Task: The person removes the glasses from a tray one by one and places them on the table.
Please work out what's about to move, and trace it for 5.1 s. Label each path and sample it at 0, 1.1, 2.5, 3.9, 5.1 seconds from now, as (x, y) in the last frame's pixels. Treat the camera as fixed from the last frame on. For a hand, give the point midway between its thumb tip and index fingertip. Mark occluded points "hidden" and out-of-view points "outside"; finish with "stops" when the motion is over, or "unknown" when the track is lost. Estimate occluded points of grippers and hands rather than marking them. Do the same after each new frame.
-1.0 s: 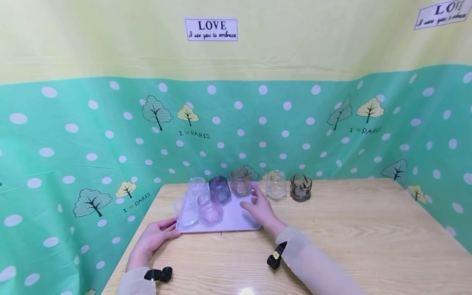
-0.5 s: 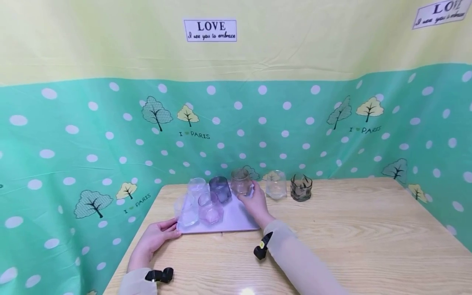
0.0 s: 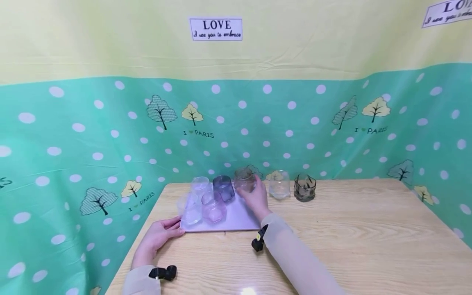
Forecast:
amber faceted glass: (245, 180) (245, 180) (245, 181) (246, 181) (253, 195)
right hand: (245, 182) (243, 182) (244, 183) (245, 183) (255, 193)

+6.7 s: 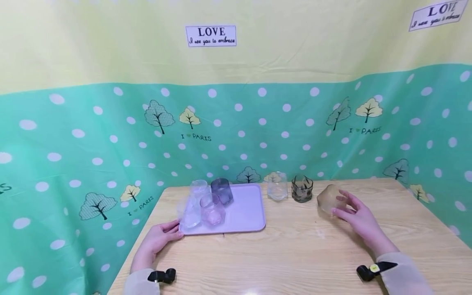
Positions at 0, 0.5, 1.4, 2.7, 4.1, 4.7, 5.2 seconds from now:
amber faceted glass: (331, 200) (331, 194) (329, 188) stops
right hand: (336, 201) (336, 193) (333, 188) (334, 187) (335, 189) (338, 191) (344, 192)

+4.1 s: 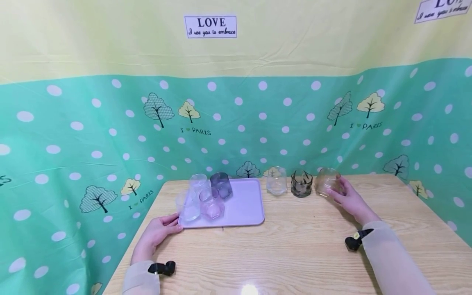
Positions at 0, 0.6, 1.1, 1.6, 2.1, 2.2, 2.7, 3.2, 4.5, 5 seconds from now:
right hand: (335, 184) (337, 187) (343, 187) (345, 183) (335, 182) (327, 183) (288, 190) (260, 195) (214, 201) (210, 203)

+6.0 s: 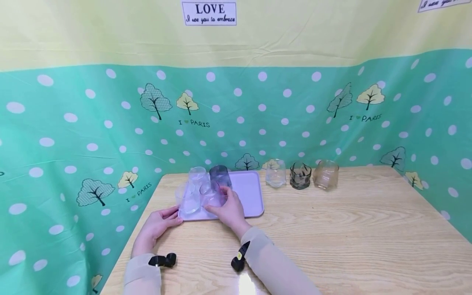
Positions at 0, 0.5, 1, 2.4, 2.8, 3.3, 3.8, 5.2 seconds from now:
pink faceted glass: (212, 196) (212, 196) (212, 196) (214, 196) (220, 196) (228, 197) (250, 195) (312, 198)
right hand: (209, 198) (210, 199) (210, 199) (212, 198) (218, 197) (227, 198) (249, 197) (314, 198)

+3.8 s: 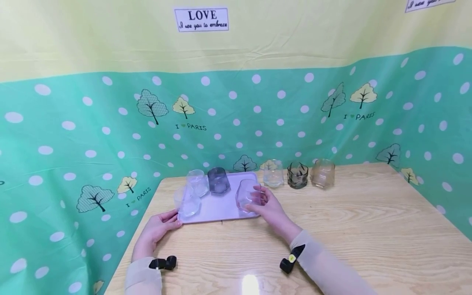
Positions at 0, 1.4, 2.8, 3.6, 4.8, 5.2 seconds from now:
pink faceted glass: (249, 196) (309, 197) (356, 180) (352, 177) stops
right hand: (247, 198) (311, 196) (360, 181) (356, 178) stops

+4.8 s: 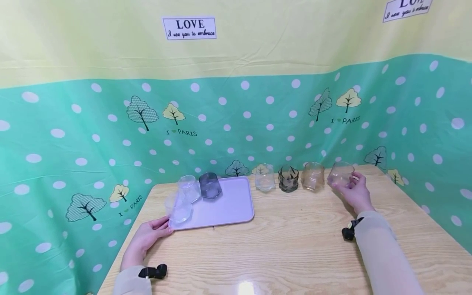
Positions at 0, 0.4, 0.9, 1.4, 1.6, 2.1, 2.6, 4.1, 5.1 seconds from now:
right hand: (344, 178) (345, 178) (348, 179) (351, 179) (345, 178) (296, 182) (246, 189) (209, 187) (209, 188)

